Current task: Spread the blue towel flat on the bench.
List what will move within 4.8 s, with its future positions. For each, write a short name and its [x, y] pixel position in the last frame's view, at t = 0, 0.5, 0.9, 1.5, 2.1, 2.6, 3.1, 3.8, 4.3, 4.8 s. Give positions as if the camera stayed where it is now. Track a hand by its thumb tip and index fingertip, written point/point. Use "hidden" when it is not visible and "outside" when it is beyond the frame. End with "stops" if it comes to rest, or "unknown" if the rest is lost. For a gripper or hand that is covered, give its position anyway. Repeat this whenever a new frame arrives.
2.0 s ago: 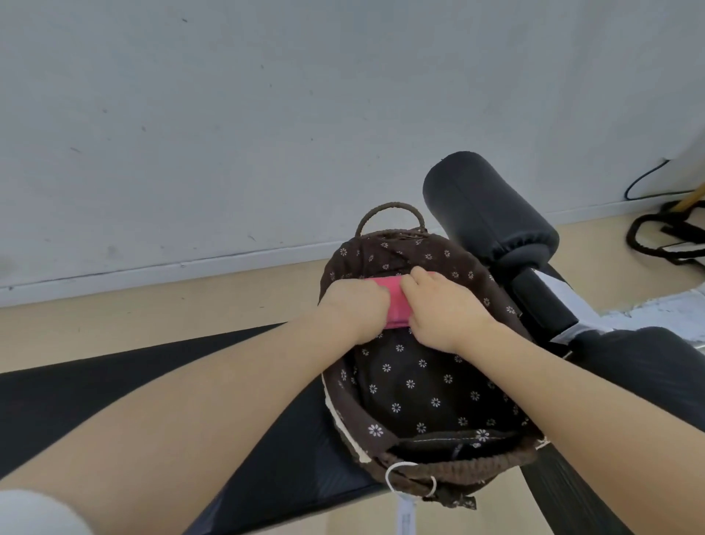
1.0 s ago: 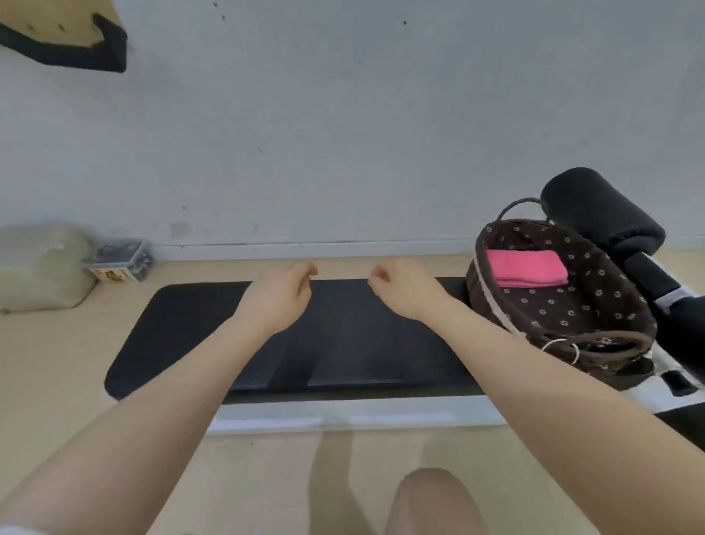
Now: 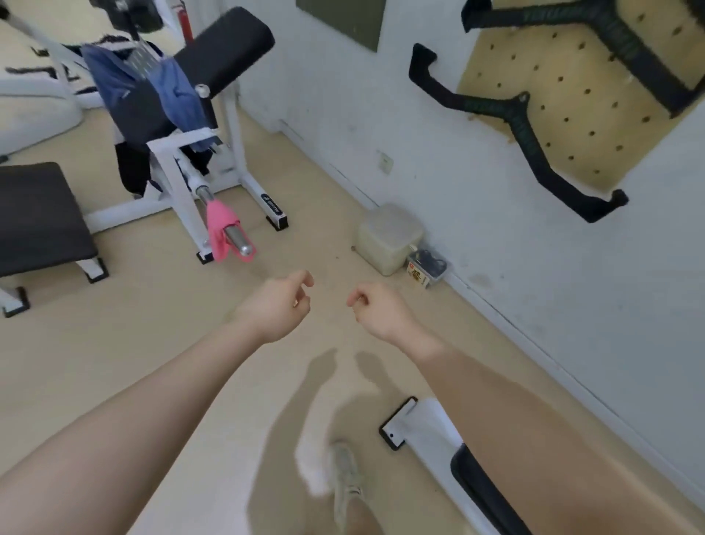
blue towel: [180, 97] [180, 97] [180, 97] [180, 97] [180, 97] [174, 84] [139, 28] [114, 73] [197, 162] [340, 276]
left hand: [303, 295]/[308, 281] [192, 174]/[190, 165] [120, 121]/[116, 117] [87, 39]/[93, 38] [125, 59]/[132, 63] [134, 63]/[143, 67] [138, 9]/[146, 9] [137, 36]/[146, 35] [231, 125]/[232, 128] [375, 259]/[376, 273]
right hand: [361, 303]/[352, 309] [253, 178]/[258, 189] [169, 126]/[161, 128] [145, 61]/[147, 69] [170, 84]/[168, 83] [168, 81]/[173, 88] outside [125, 31]/[142, 42] [235, 151]/[247, 149] [382, 301]/[389, 292]

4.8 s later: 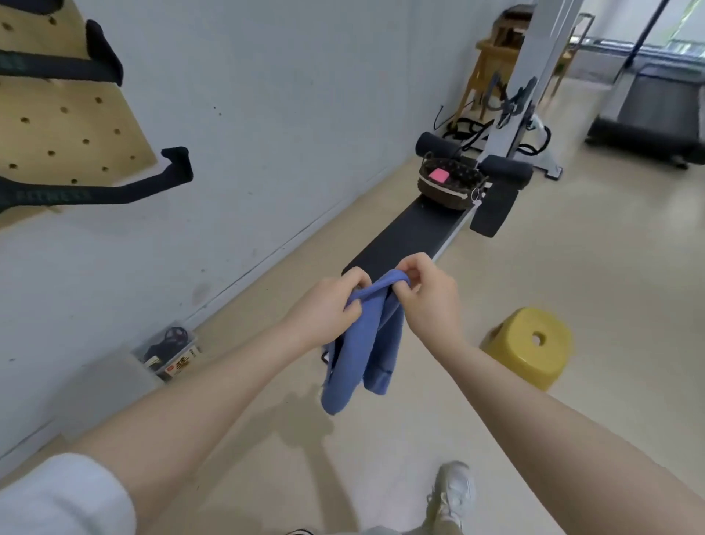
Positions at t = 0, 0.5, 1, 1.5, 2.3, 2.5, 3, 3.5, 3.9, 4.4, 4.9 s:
blue towel: [363, 336] [460, 240] [434, 177] [410, 139] [406, 238] [411, 241] [424, 248] [415, 258] [415, 258] [395, 270] [395, 263]
left hand: [351, 296]/[366, 294] [434, 209]/[441, 209] [405, 161]/[410, 165] [372, 131]/[375, 134] [406, 261]/[404, 267] [410, 262]/[408, 270] [420, 275]/[411, 277] [394, 278]/[387, 285] [382, 273]/[387, 278] [363, 300]/[354, 303] [399, 254]/[388, 248]
right hand: [402, 281]/[396, 274] [493, 194]/[488, 195] [465, 149]/[462, 154] [423, 112]/[417, 114] [422, 234]/[425, 236] [429, 236]/[430, 240] [437, 243]/[443, 243] [383, 250]/[372, 250] [368, 254]/[369, 256] [349, 274]/[336, 272] [387, 236]/[381, 234]

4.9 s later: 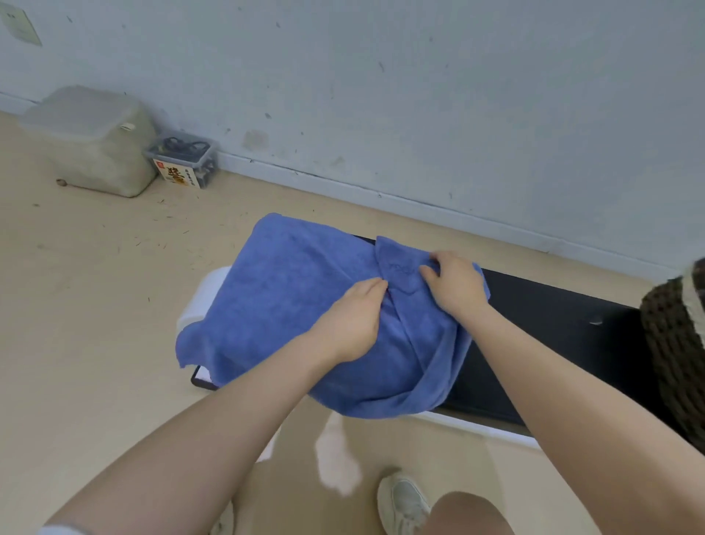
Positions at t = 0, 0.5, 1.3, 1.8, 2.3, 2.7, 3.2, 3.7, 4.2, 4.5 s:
blue towel: [352, 309] [391, 324] [413, 344] [412, 324] [411, 323] [411, 323] [398, 313] [416, 328] stops
left hand: [377, 304]/[385, 275] [432, 360]/[411, 289] [427, 283]/[441, 269] [425, 232]/[418, 237] [414, 276]/[409, 241] [358, 271]/[345, 248] [266, 218]/[265, 235] [316, 238]/[308, 213] [358, 283]/[338, 244] [505, 356]/[500, 314]
right hand: [425, 266]/[430, 256] [538, 308]/[535, 311] [547, 300]/[540, 280] [589, 282]/[575, 273] [428, 303]/[424, 272] [454, 286]/[477, 266] [326, 247]/[347, 211] [337, 265]/[353, 234] [509, 357]/[523, 321] [544, 382]/[538, 336]

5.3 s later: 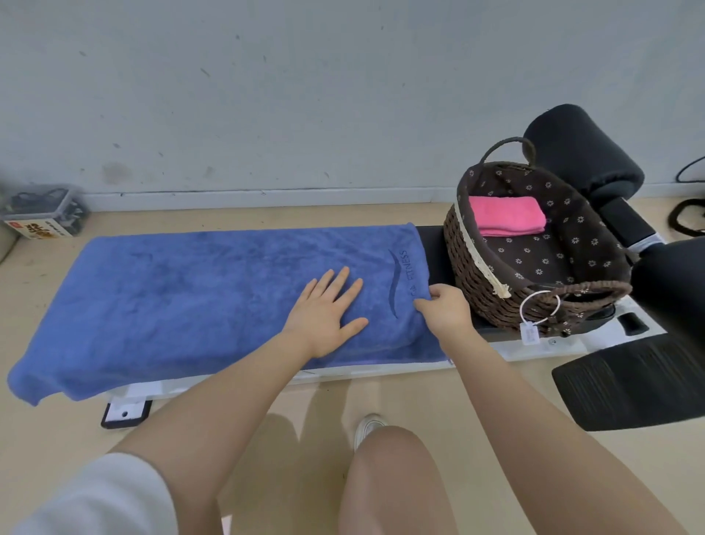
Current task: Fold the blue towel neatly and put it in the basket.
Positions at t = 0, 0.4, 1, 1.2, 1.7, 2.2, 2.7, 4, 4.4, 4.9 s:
blue towel: [242, 301] [251, 297] [207, 307] [204, 303] [194, 314] [159, 302] [157, 308] [161, 291] [233, 279] [252, 226]
left hand: [364, 314]/[360, 274] [394, 315]/[388, 276] [215, 256]/[236, 244] [136, 280]/[158, 286] [137, 279]/[151, 283] [104, 293]/[104, 313] [102, 333]/[96, 343] [47, 324]/[58, 306] [76, 291]/[84, 276] [63, 186]/[49, 167]
right hand: [421, 304]/[420, 305] [415, 270]/[411, 261] [223, 267]/[226, 235] [134, 314]/[122, 303] [233, 251]/[230, 252] [125, 187]/[113, 188] [170, 295]/[186, 270] [244, 278]/[233, 268] [361, 234]/[349, 233] [443, 162]/[444, 137]

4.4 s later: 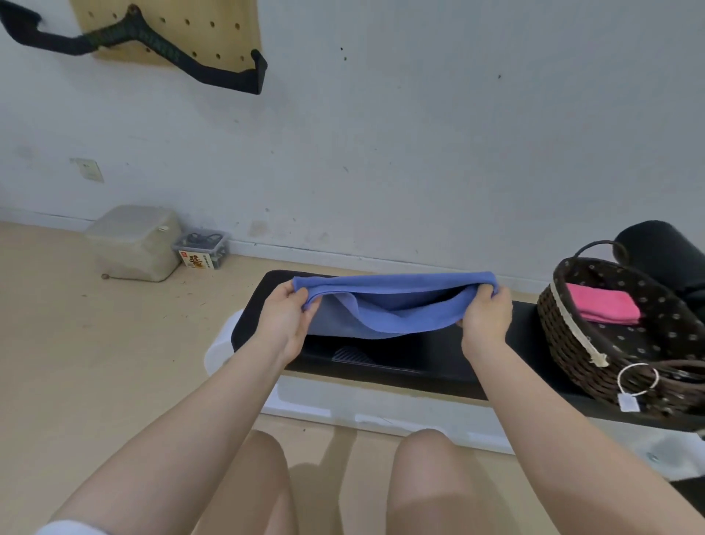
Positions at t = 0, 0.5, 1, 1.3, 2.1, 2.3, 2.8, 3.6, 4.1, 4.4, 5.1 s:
blue towel: [391, 303] [426, 268] [415, 244] [441, 215] [410, 330] [413, 329] [411, 328] [414, 327] [412, 327] [414, 315] [420, 342]
left hand: [306, 290]/[315, 282] [336, 230]/[342, 219] [352, 195]/[349, 182] [361, 213]/[364, 200] [333, 364]/[332, 352] [329, 364]/[322, 354] [332, 366]/[333, 358] [337, 362]/[336, 363] [333, 337]/[337, 344] [326, 316]/[333, 322] [318, 361]/[332, 359]
right hand: [487, 287]/[477, 287] [560, 246]/[561, 231] [512, 199]/[510, 184] [530, 222]/[531, 210] [478, 365]/[478, 357] [382, 349]/[375, 348] [360, 397]/[357, 374] [367, 363]/[348, 359] [496, 364]/[493, 368] [515, 347]/[506, 337] [520, 421]/[504, 401]

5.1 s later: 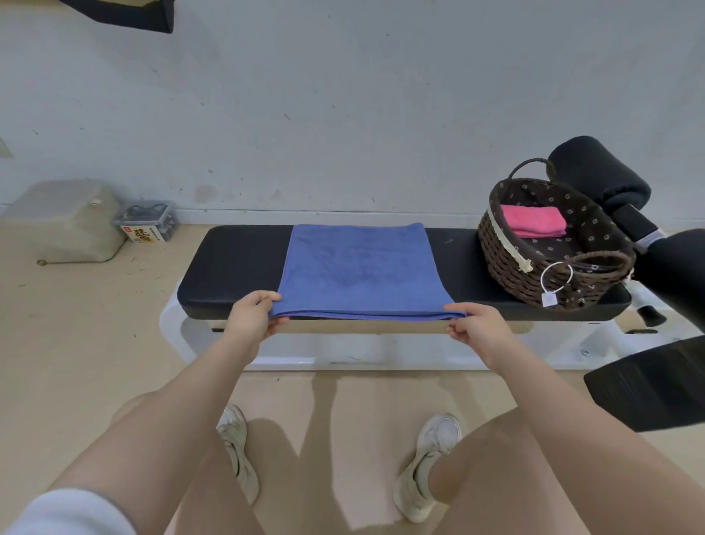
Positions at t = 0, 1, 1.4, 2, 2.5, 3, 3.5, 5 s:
blue towel: [361, 271] [364, 251] [363, 256] [362, 251] [366, 256] [366, 256] [366, 256] [332, 255]
left hand: [265, 302]/[278, 299] [298, 221]/[302, 230] [299, 227]/[291, 235] [295, 252]/[289, 259] [294, 262]/[287, 255] [354, 270]/[334, 235] [341, 271]/[321, 234] [325, 227]/[335, 239]
right hand: [457, 329]/[444, 315] [437, 228]/[431, 235] [430, 225]/[435, 237] [437, 256]/[442, 266] [433, 261]/[444, 255] [352, 255]/[355, 235] [419, 250]/[434, 236] [329, 236]/[317, 233]

